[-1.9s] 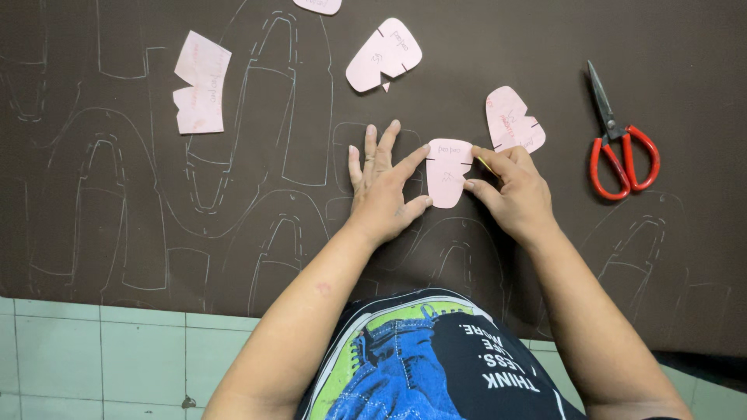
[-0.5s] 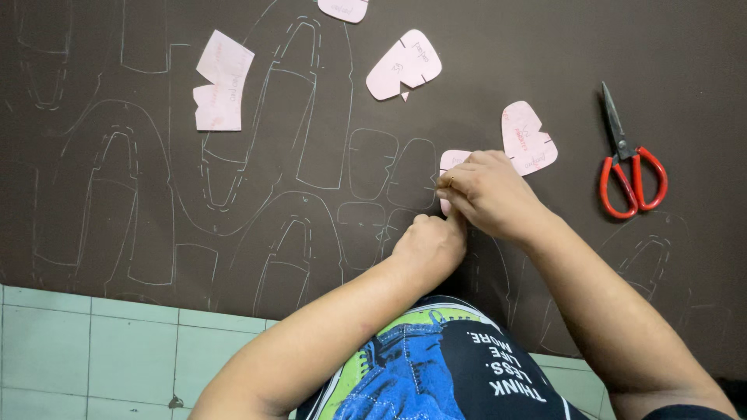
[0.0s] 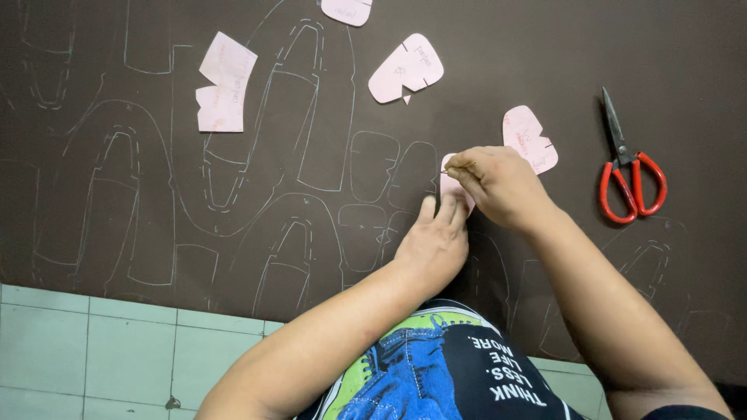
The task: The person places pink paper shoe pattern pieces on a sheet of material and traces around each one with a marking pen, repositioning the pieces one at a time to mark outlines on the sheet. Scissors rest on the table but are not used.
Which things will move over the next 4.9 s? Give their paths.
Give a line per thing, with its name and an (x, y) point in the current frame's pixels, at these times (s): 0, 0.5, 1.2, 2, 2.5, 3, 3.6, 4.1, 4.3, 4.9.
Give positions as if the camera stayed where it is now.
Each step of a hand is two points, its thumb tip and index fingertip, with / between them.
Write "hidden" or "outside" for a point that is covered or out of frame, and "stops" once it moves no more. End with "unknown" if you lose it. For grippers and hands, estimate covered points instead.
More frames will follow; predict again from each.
pink notched paper pattern piece with faint writing: (460, 184) (460, 186) (461, 185) (461, 186) (462, 186) (462, 185) (461, 185) (460, 185) (461, 186) (470, 197)
pink notched paper pattern piece with red writing: (529, 140) (529, 140) (529, 140) (529, 140) (529, 140) (529, 140) (529, 140) (529, 140) (529, 139) (566, 122)
left hand: (459, 235)/(457, 207) (458, 235)/(454, 213) (455, 231)/(458, 207) (441, 215)/(455, 208) (441, 215)/(454, 209) (440, 208)/(452, 205) (435, 200)/(450, 203) (440, 215)/(441, 176) (432, 216)/(421, 172) (429, 216)/(423, 168)
right hand: (453, 172)/(453, 167) (454, 158)/(453, 153) (494, 186)/(494, 178) (492, 190)/(494, 183) (488, 199)/(488, 191) (486, 213)/(487, 205) (451, 226)/(451, 219) (482, 172)/(488, 165) (500, 166)/(514, 143) (483, 193)/(500, 168)

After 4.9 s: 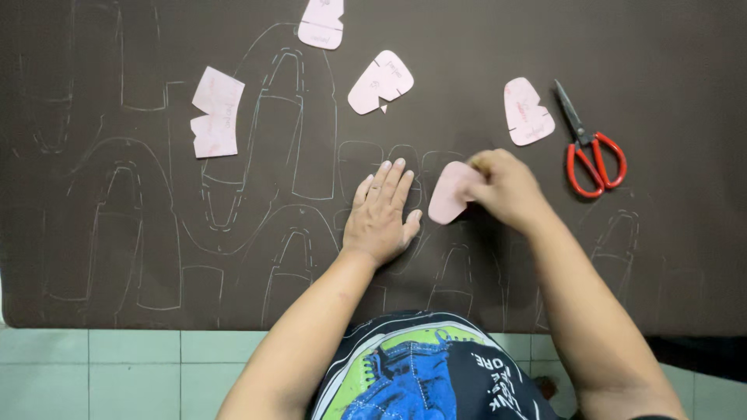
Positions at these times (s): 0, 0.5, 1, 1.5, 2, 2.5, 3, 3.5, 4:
pink notched paper pattern piece with faint writing: (453, 192) (490, 189) (479, 186) (477, 187) (473, 188) (472, 187) stops
left hand: (418, 216)/(407, 171) (415, 212)/(404, 168) (403, 211)/(390, 164) (410, 212)/(413, 180) (449, 220)/(447, 199) (447, 217)/(446, 202) (447, 217)/(446, 202) (452, 226)/(460, 209) (466, 235)/(454, 208)
right hand: (465, 188)/(477, 163) (497, 227)/(512, 199) (487, 217)/(498, 187) (486, 217)/(493, 190) (483, 219)/(489, 189) (487, 216)/(492, 192) (487, 217)/(492, 193) (492, 207)/(492, 191) (465, 198)/(463, 197)

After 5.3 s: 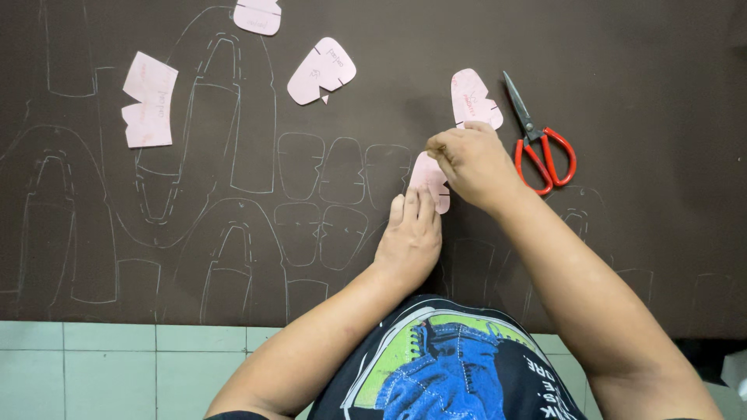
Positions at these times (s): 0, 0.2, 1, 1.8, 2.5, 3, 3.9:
pink notched paper pattern piece with faint writing: (428, 183) (428, 184) (429, 184) (429, 183) (429, 184) (429, 182) (469, 191)
left hand: (432, 228)/(428, 199) (430, 222)/(429, 195) (421, 217)/(425, 206) (410, 209)/(421, 205) (396, 201)/(420, 202) (404, 202)/(423, 196) (406, 204)/(416, 177)
right hand: (432, 152)/(432, 152) (448, 161)/(449, 161) (457, 193)/(457, 188) (459, 201)/(456, 194) (441, 228)/(441, 220) (420, 207)/(418, 200) (474, 228)/(479, 217)

